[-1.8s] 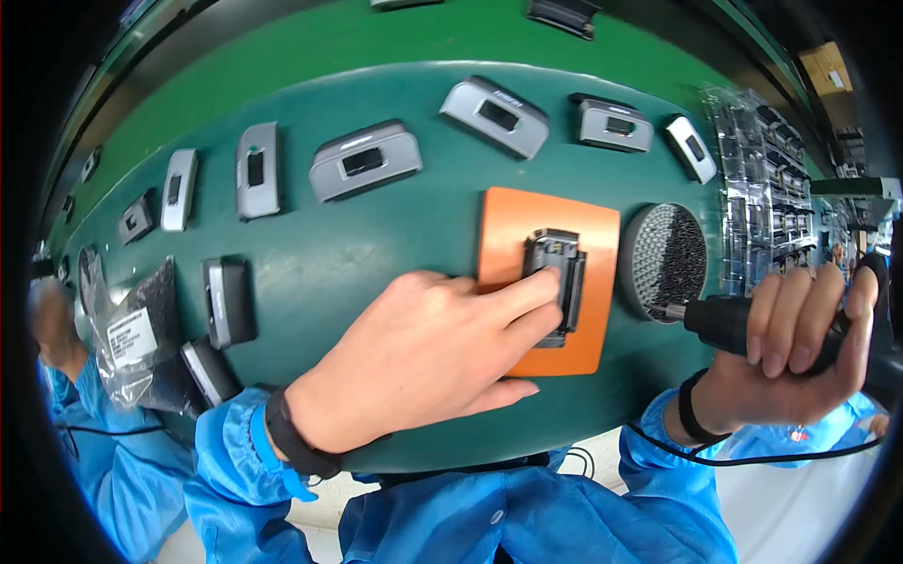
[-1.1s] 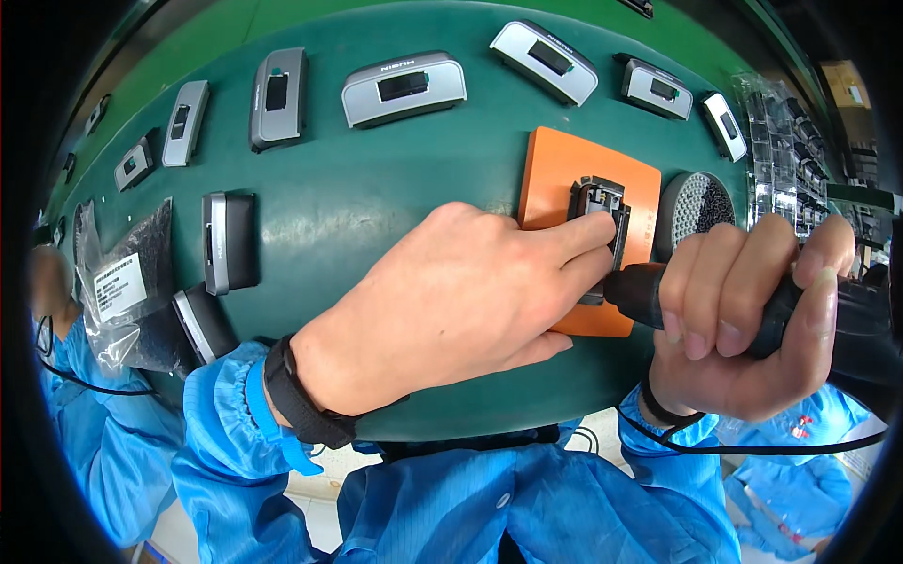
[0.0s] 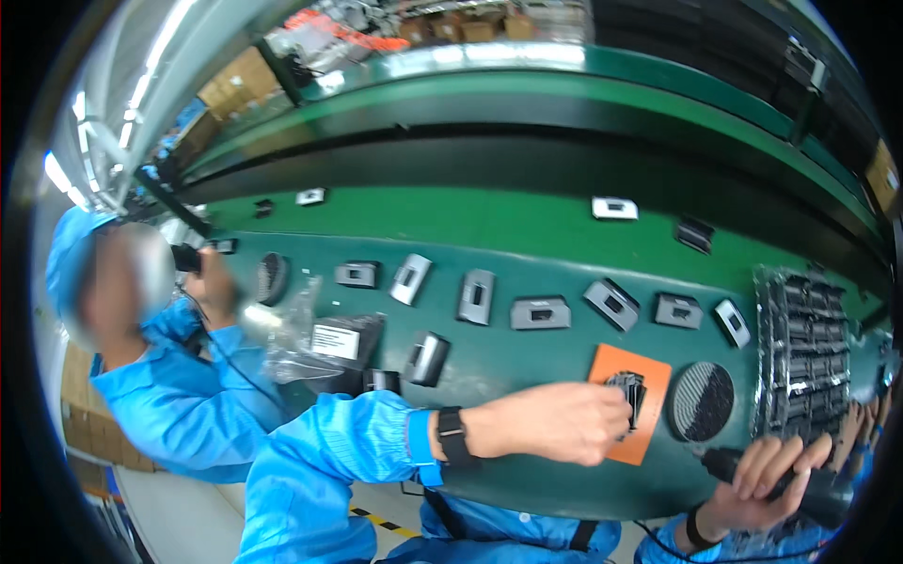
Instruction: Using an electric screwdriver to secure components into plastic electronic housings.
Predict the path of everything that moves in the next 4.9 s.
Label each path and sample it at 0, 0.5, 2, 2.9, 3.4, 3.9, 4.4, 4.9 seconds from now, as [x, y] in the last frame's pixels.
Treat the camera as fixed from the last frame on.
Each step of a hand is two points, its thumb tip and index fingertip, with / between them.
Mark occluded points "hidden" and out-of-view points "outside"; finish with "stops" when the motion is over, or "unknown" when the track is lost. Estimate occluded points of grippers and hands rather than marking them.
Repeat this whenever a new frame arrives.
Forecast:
black electric screwdriver: [776, 482] [764, 520] hidden [747, 517] [750, 524] [748, 519] stops
silver and black plastic housing: [629, 400] [484, 198] [642, 225] stops
silver and black plastic housing: [614, 209] [614, 209] [614, 209] [614, 209] [614, 209] [614, 209] [614, 209] [686, 250]
round grey screw tray: [701, 402] [701, 402] [725, 381] [728, 384] [704, 385] [707, 400] stops
left hand: [586, 434]/[589, 426] [491, 175]/[478, 167] [700, 428]/[749, 339] [707, 423]/[753, 339] [701, 355]/[737, 305] [676, 424]/[743, 369] [676, 209]/[638, 177] [690, 265]/[696, 235]
right hand: [806, 470]/[799, 464] [761, 499]/[759, 498] unknown

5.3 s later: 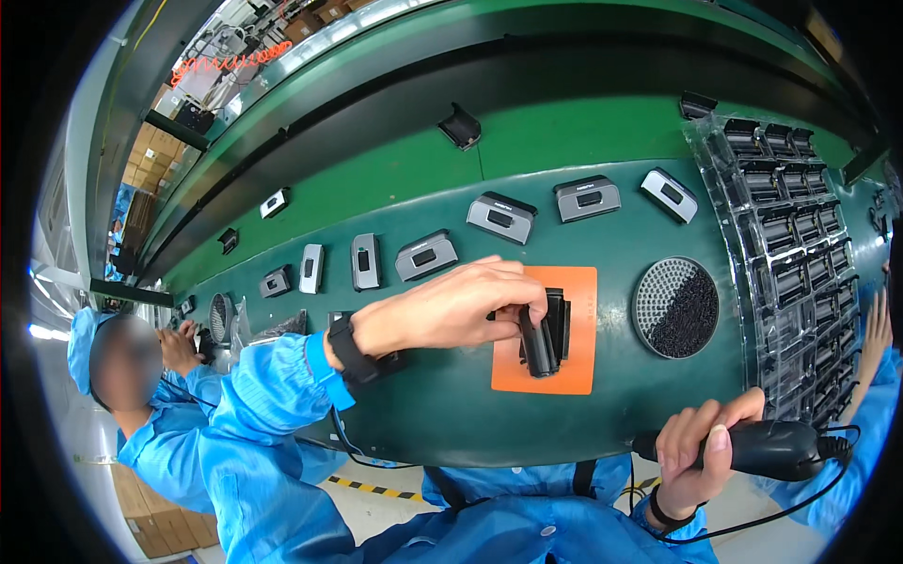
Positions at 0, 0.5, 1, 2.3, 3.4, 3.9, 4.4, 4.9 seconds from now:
black electric screwdriver: [734, 448] [737, 438] [776, 377] [735, 270] [563, 272] [565, 274] [739, 256] [730, 254]
left hand: [518, 327]/[531, 323] [509, 354]/[533, 330] [522, 379]/[538, 360] [519, 390]/[532, 365] [525, 384]/[528, 374] [524, 385]/[529, 370] [519, 387]/[531, 367] [512, 403]/[535, 364]
right hand: [721, 423]/[723, 419] [732, 415]/[732, 410] [823, 374]/[821, 355] [745, 229]/[739, 233] [581, 229]/[561, 235] [568, 234]/[568, 252] [789, 210]/[764, 242] [749, 216]/[727, 203]

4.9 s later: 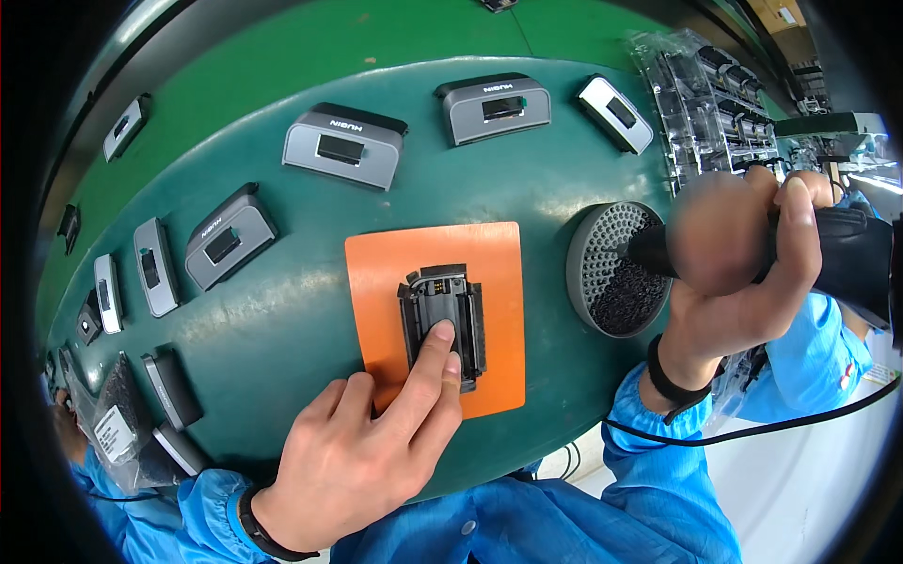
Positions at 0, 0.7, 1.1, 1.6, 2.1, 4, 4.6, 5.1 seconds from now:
black electric screwdriver: [773, 251] [770, 250] [780, 315] [584, 351] [548, 381] [778, 249] [742, 413] [619, 444]
left hand: [412, 425]/[433, 376] [416, 417]/[430, 374] [413, 410]/[433, 373] [421, 411]/[432, 384] [424, 409]/[433, 385] [413, 428]/[428, 370] [421, 427]/[436, 366] [416, 409]/[432, 374]
right hand: [809, 209]/[788, 181] [788, 201]/[770, 190] unknown

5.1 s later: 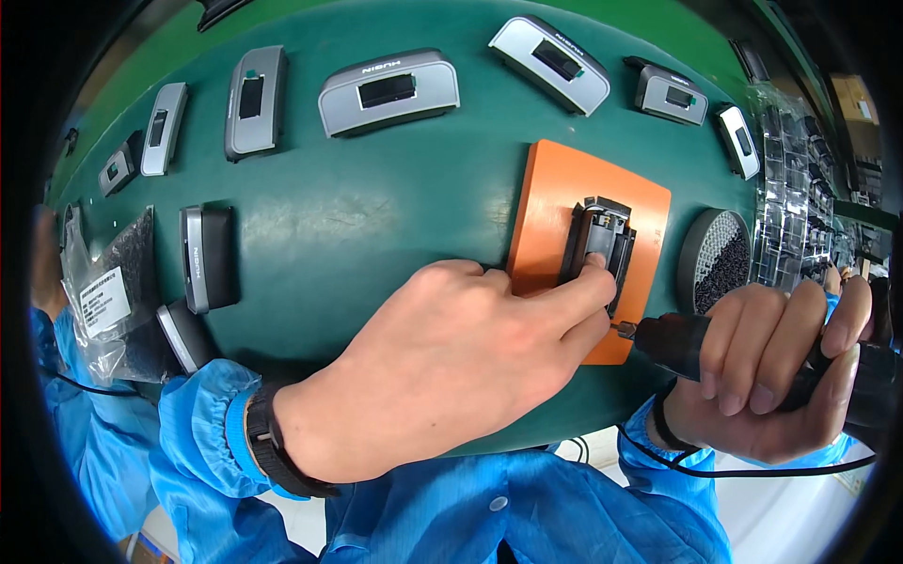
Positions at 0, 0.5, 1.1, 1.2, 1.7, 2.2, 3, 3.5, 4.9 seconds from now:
black electric screwdriver: [776, 367] [769, 377] [836, 362] [851, 326] [839, 292] [840, 289] [777, 382] [742, 376] [774, 463]
silver and black plastic housing: [597, 254] [597, 254] [597, 254] [597, 254] [597, 254] [597, 254] [597, 254] [597, 254] [607, 326]
left hand: [516, 347]/[551, 310] [521, 347]/[546, 316] [519, 366]/[552, 303] [525, 375]/[561, 306] [524, 376]/[558, 303] [520, 376]/[557, 301] [517, 359]/[570, 285] [534, 355]/[566, 283] [649, 324]/[646, 250]
right hand: [851, 353]/[833, 336] [840, 395]/[823, 359] unknown

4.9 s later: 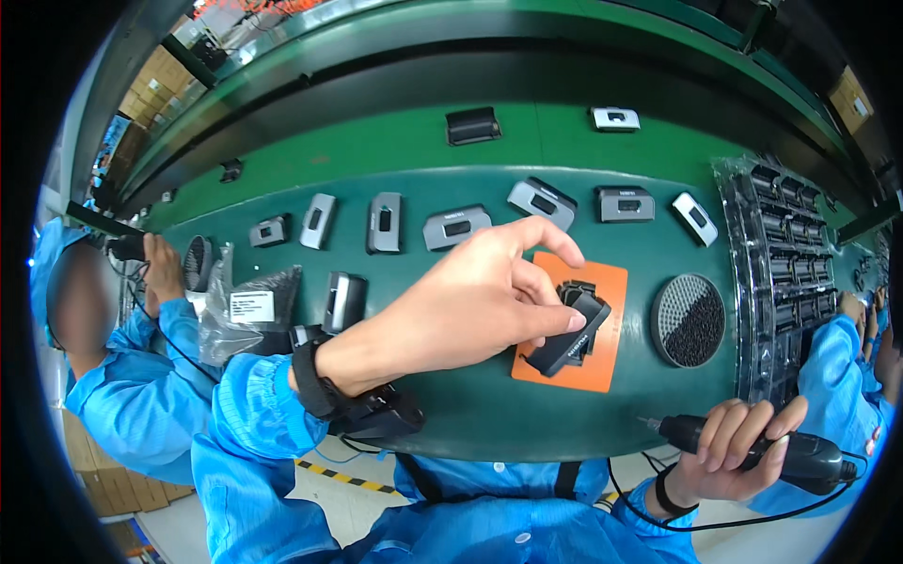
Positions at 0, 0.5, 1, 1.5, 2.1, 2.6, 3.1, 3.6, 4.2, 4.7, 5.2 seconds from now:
black electric screwdriver: [755, 448] [731, 429] [731, 424] [730, 436] [728, 451] [773, 415] [766, 293] [756, 293] [711, 276] [655, 258] [648, 259]
silver and black plastic housing: [567, 336] [443, 129] [423, 106] stops
silver and black plastic housing: [614, 120] [614, 120] [614, 120] [659, 121] [568, 320] [578, 323] [574, 309] stops
left hand: [574, 319]/[571, 285] [434, 106]/[446, 112] [542, 90]/[515, 68] [649, 125]/[627, 93] [548, 318]/[555, 305] [529, 328]/[543, 315] [531, 389]/[553, 340] [533, 390]/[555, 340] [537, 376]/[552, 349] [534, 370]/[555, 349] [536, 369]/[555, 349]
right hand: [785, 438]/[776, 428] [745, 409]/[731, 409] [725, 414]/[715, 412] [745, 415]/[734, 420] [728, 437]/[719, 428] [794, 400]/[782, 393] [784, 267]/[770, 261] [771, 263]/[757, 261] [784, 229]/[747, 213] [697, 215]/[661, 212] [685, 222]/[652, 218]

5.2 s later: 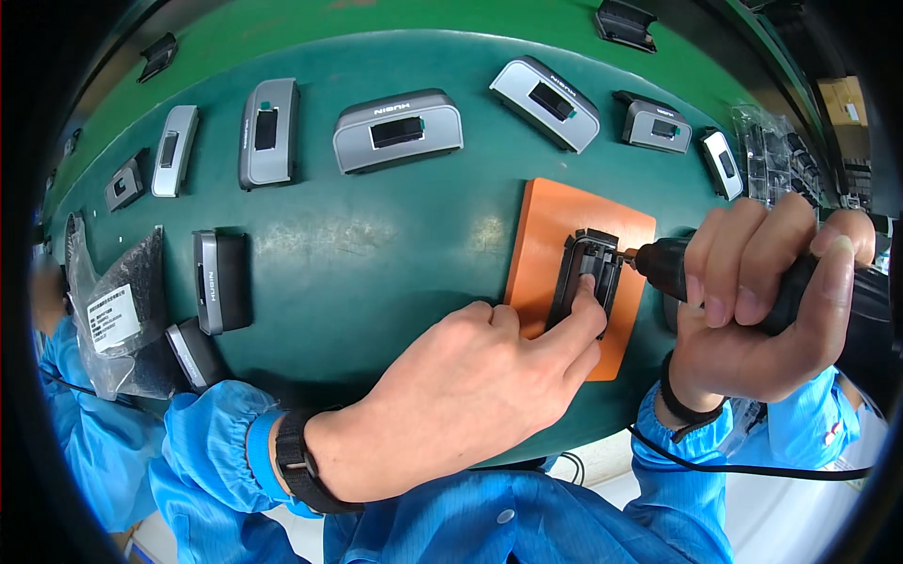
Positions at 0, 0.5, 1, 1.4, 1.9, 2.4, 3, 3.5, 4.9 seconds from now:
black electric screwdriver: [783, 289] [771, 278] [836, 316] [827, 296] [817, 290] [805, 356] [745, 398] [733, 420] [817, 318]
left hand: [521, 358]/[548, 330] [521, 358]/[544, 330] [521, 379]/[550, 326] [518, 388]/[552, 323] [516, 387]/[554, 321] [511, 382]/[550, 322] [521, 361]/[550, 322] [533, 363]/[551, 323] [513, 388]/[555, 317]
right hand: [844, 262]/[822, 242] [811, 234]/[783, 238] [893, 320]/[884, 305] [839, 262]/[838, 241] [833, 255]/[828, 241] [884, 371]/[874, 349] [815, 398]/[798, 373] [771, 425]/[768, 390] [829, 281]/[825, 276]

